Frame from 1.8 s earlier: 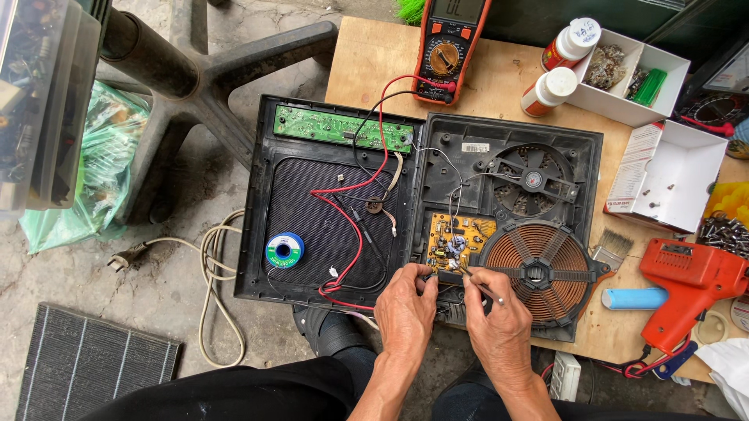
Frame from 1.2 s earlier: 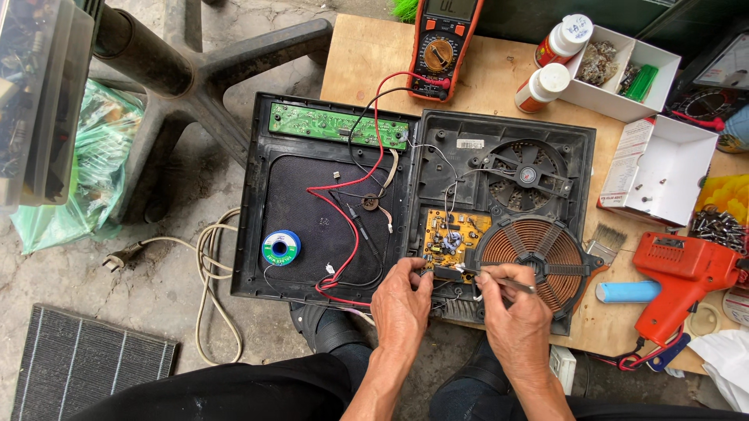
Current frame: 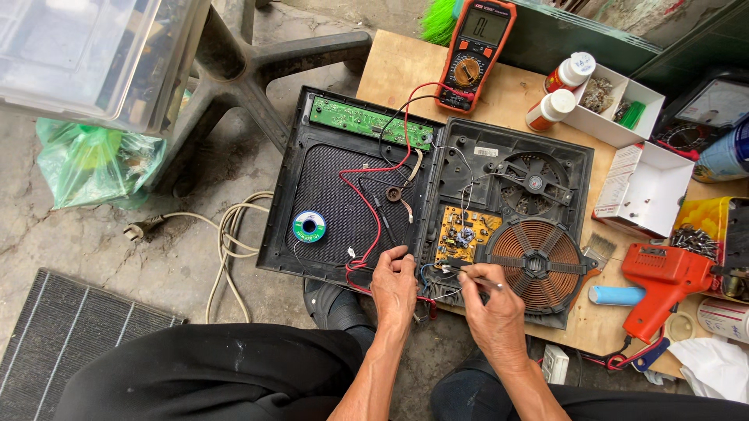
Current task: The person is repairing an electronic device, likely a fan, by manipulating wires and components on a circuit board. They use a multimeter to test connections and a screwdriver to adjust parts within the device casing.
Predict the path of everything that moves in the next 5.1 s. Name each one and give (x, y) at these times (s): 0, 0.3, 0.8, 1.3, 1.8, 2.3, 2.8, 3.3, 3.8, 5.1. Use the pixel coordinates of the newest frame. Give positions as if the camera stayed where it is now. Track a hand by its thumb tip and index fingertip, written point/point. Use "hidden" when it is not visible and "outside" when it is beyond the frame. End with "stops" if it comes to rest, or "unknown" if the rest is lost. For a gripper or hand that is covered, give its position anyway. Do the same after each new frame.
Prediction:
metal tweezers: (479, 278) (473, 283) (486, 266) (482, 258) (463, 264) (476, 259) (475, 261) (487, 259) (477, 260) (484, 260)
small white cotton wad: (446, 268) (447, 263) (448, 254) (444, 249) (440, 244) (439, 244) hidden hidden hidden hidden
right hand: (463, 279)/(468, 277) (461, 284)/(464, 280) (470, 265)/(477, 265) (465, 255)/(470, 255) (455, 262)/(456, 264) (461, 258)/(468, 257) (459, 261)/(464, 256) (466, 254)/(474, 253) (459, 256)/(464, 252) (466, 257)/(473, 255)

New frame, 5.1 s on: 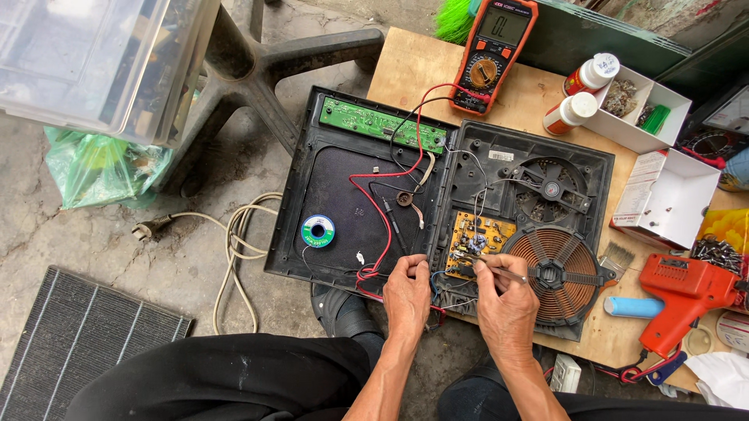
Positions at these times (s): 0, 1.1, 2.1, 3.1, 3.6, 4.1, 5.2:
metal tweezers: (499, 270) (499, 276) (487, 276) (485, 277) (516, 289) (513, 273) (506, 277)
right hand: (480, 267)/(487, 264) (483, 273)/(492, 271) (471, 274)/(477, 272) (470, 275)/(476, 274) (499, 279)/(507, 277) (493, 265)/(502, 268) (489, 271)/(495, 269)

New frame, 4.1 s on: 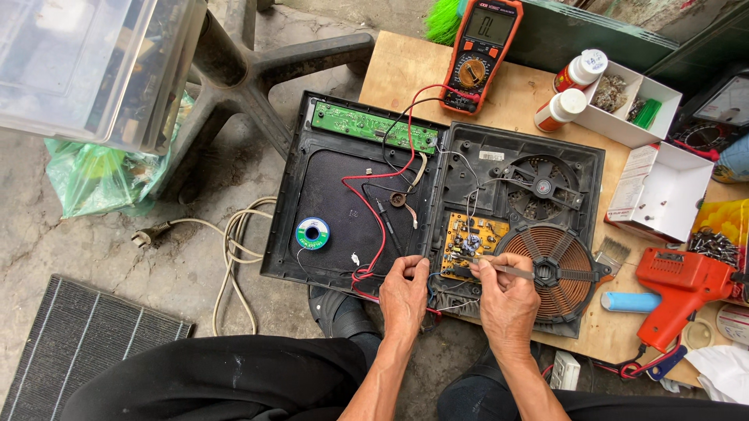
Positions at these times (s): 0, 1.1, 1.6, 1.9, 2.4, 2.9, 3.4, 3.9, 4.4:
metal tweezers: (506, 269) (498, 273) (482, 276) (476, 273) (477, 270) (468, 273) (476, 272) (479, 270) (487, 275)
left hand: (425, 262)/(424, 261) (423, 262)/(424, 262) (424, 261)/(424, 263) (424, 262)/(425, 263) (425, 262)/(425, 263) (425, 262)/(425, 262) (425, 264)/(425, 251) (452, 274)/(449, 260) (449, 273)/(447, 251)
right hand: (485, 262)/(494, 264) (481, 267)/(487, 266) (469, 274)/(475, 275) (462, 274)/(464, 268) (463, 270)/(470, 265) (459, 272)/(462, 270) (465, 272)/(470, 269) (466, 271)/(473, 268) (474, 273)/(481, 269)

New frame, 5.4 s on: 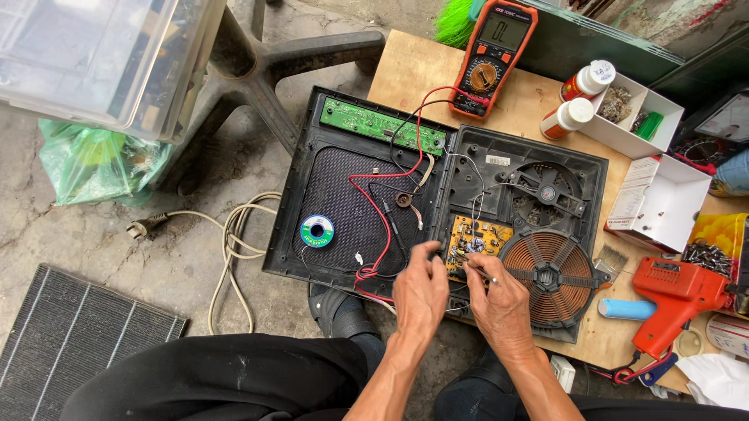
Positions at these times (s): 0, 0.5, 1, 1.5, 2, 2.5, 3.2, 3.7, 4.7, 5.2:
metal tweezers: (479, 270) (481, 272) (481, 278) (478, 271) (480, 271) (482, 281) (476, 277) (467, 290) (477, 282) (473, 288)
left hand: (436, 260)/(438, 245) (431, 254)/(428, 252) (432, 254)/(430, 253) (431, 253)/(429, 253) (451, 268)/(453, 256) (445, 266)/(449, 251) (444, 268)/(450, 250) (444, 271)/(451, 251) (431, 252)/(430, 251) (433, 252)/(430, 254)
right hand: (469, 268)/(470, 262) (468, 272)/(469, 264) (469, 278)/(472, 274) (466, 274)/(468, 265) (468, 271)/(472, 265) (470, 275)/(471, 275) (468, 275)/(467, 270) (458, 283)/(456, 276) (464, 278)/(461, 268) (462, 284)/(460, 269)

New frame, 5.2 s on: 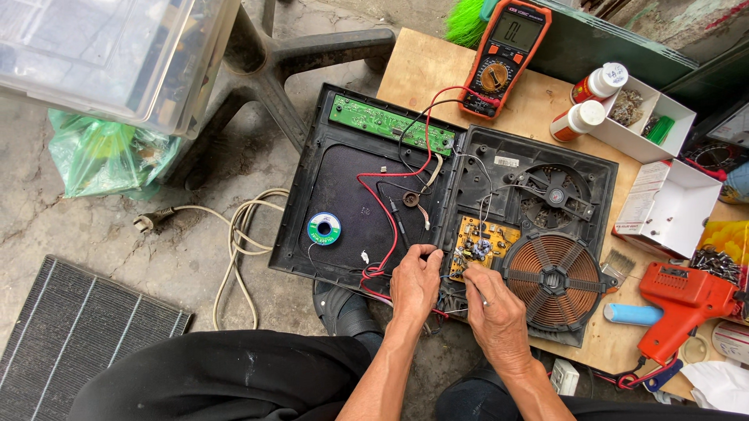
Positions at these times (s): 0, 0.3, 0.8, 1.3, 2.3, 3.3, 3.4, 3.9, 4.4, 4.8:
metal tweezers: (477, 290) (468, 288) (470, 287) (523, 261) (492, 273) (539, 253) (540, 260) (517, 275) (583, 316) (687, 323)
small white cotton wad: hidden (452, 249) hidden hidden hidden (475, 234) (473, 233) (481, 248) hidden hidden
left hand: (438, 253)/(435, 254) (436, 252)/(436, 256) (437, 253)/(435, 255) (436, 254)/(433, 251) (436, 253)/(437, 258) (438, 249)/(443, 239) (456, 245)/(464, 232) (490, 258)/(491, 242) (443, 86)/(435, 105) (465, 56)/(465, 70)
right hand: (467, 286)/(465, 270) (460, 283)/(456, 269) (461, 290)/(459, 274) (506, 257)/(510, 251) (479, 272)/(477, 262) (519, 243)/(531, 243) (533, 255)/(553, 262) (528, 281)/(530, 279) (585, 314)/(586, 316) (742, 331)/(703, 308)

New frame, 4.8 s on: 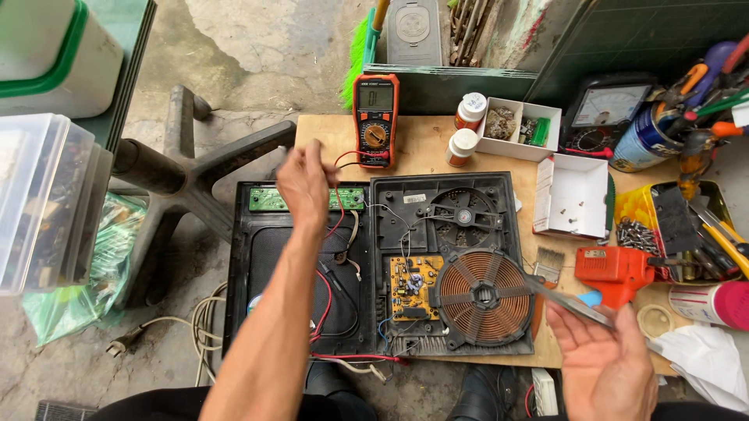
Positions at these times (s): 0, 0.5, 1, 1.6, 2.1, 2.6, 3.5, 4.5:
metal tweezers: (585, 311) (563, 319) (540, 328) (536, 340) stops
left hand: (316, 144)/(326, 151) (420, 298)/(421, 280) (437, 306)/(429, 285) (371, 270)/(373, 261) (405, 285)/(409, 282) (438, 304)/(432, 288) (441, 313)/(434, 287) (344, 285)/(336, 273)
right hand: (627, 307)/(595, 292) (542, 309)/(543, 311) (528, 306)/(532, 300) (527, 307)/(534, 300) (527, 307)/(535, 300) (526, 308)/(535, 302) (523, 310)/(533, 301) (531, 307)/(539, 305)

